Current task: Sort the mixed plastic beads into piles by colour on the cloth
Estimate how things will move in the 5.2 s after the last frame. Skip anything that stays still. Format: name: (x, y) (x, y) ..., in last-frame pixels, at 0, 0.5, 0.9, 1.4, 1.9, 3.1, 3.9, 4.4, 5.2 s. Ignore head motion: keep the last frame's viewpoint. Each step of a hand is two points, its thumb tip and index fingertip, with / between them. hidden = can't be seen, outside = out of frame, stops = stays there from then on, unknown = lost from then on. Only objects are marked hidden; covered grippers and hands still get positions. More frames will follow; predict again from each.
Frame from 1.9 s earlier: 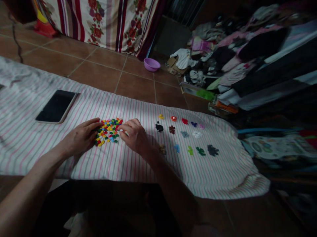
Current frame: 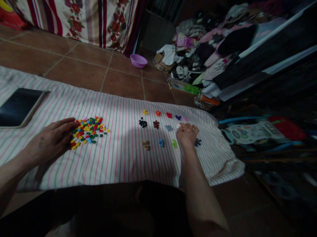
dark grey plastic bead: hidden hidden hidden hidden hidden hidden (104, 121) (120, 122) (170, 122)
left hand: (72, 133)/(78, 124) (73, 129)/(80, 123) (70, 129)/(78, 125) (64, 133)/(75, 128) (69, 132)/(80, 127) (68, 132)/(80, 126) (68, 132)/(83, 127) (79, 128)/(91, 122) (94, 124)/(91, 130)
right hand: (181, 128)/(179, 125) (157, 119)/(155, 114) (98, 129)/(93, 130) (86, 129)/(80, 130) (85, 128)/(79, 130) (83, 129)/(80, 131) (109, 121)/(103, 120) (122, 123)/(118, 123) (172, 125)/(168, 121)

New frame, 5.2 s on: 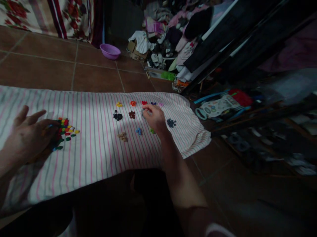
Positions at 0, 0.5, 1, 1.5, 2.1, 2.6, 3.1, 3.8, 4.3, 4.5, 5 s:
dark grey plastic bead: (144, 109) (176, 121) (176, 121) (175, 123) hidden hidden hidden hidden hidden hidden hidden
dark grey plastic bead: hidden hidden hidden hidden hidden hidden hidden hidden (67, 131) (70, 133) (83, 131)
left hand: (56, 128)/(56, 135) (53, 132)/(56, 135) (54, 133)/(57, 135) (54, 129)/(59, 132) (62, 126)/(63, 128) (59, 126)/(66, 127) (65, 129)/(64, 128) (58, 135)/(62, 134) (66, 134)/(65, 134) (70, 136)/(69, 137) (70, 138)/(74, 134)
right hand: (145, 112)/(142, 109) (177, 121)/(176, 119) (178, 123)/(175, 120) (177, 126)/(175, 123) (178, 119)/(176, 118) (146, 110)/(143, 108) (90, 125)/(84, 127) (74, 133)/(66, 132) (68, 134)/(64, 135) (70, 136)/(69, 135) (88, 133)/(82, 131)

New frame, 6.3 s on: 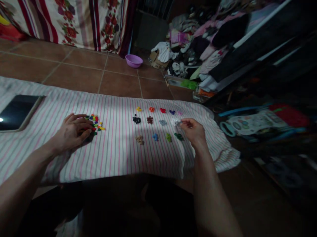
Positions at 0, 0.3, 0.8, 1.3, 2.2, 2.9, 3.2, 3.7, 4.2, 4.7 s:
dark grey plastic bead: (180, 122) (195, 130) (196, 135) (197, 134) hidden hidden hidden hidden hidden hidden
left hand: (91, 130)/(93, 130) (90, 130)/(93, 130) (90, 131)/(93, 130) (88, 131)/(92, 129) (65, 128)/(70, 125) (54, 136)/(68, 132) (57, 132)/(68, 131) (69, 132)/(75, 129) (75, 131)/(77, 129) (71, 129)/(75, 129)
right hand: (181, 124)/(181, 122) (196, 131)/(195, 129) (199, 138)/(196, 135) (200, 135)/(197, 132) (126, 119)/(121, 119) (85, 137)/(81, 134) (76, 131)/(72, 129) (79, 131)/(76, 130) (80, 130)/(76, 131) (82, 127)/(76, 125)

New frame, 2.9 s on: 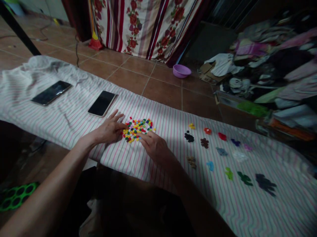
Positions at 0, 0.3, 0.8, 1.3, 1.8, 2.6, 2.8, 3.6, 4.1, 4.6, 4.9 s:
black plastic bead: hidden hidden hidden hidden hidden (145, 130) (155, 128) (199, 139) (192, 140) (190, 139) hidden
left hand: (120, 130)/(128, 129) (123, 128)/(129, 129) (130, 130)/(133, 128) (133, 130)/(134, 129) (133, 129)/(134, 128) (134, 128)/(133, 128) (130, 125)/(130, 125) (129, 125)/(129, 125) (130, 125)/(129, 125) (128, 124)/(128, 125) (125, 122)/(126, 124)
right hand: (141, 139)/(137, 134) (136, 131)/(133, 128) (138, 132)/(134, 130) (139, 132)/(134, 131) (140, 130)/(136, 126) (149, 130)/(142, 129) (159, 130)/(152, 128) (202, 141)/(200, 138) (196, 143)/(192, 141) stops

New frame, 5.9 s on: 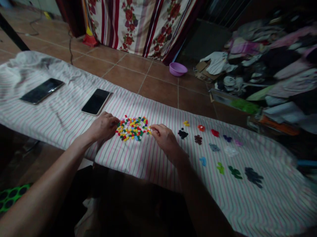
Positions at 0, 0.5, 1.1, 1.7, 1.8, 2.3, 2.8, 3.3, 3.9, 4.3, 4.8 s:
pink plastic bead: hidden hidden hidden hidden hidden hidden (143, 122) (144, 122) (147, 122) (160, 123) (227, 134)
right hand: (154, 131)/(149, 129) (154, 128)/(146, 118) (152, 126)/(144, 123) (148, 124)/(142, 119) (146, 124)/(141, 119) (144, 124)/(140, 124) (145, 125)/(142, 124) (146, 125)/(145, 124) (150, 125)/(146, 123) (164, 126)/(159, 124) (230, 136)/(227, 134)

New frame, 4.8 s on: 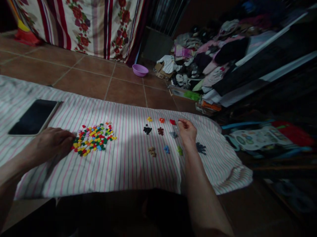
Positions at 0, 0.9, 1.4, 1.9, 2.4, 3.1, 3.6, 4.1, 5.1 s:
pink plastic bead: (178, 121) (189, 128) hidden hidden hidden hidden hidden hidden hidden
right hand: (180, 122)/(179, 121) (187, 130)/(187, 126) (187, 133)/(182, 131) (184, 131)/(181, 127) (184, 133)/(180, 129) (141, 129)/(136, 127) (119, 135)/(109, 131) (116, 132)/(109, 134) (116, 133)/(112, 133)

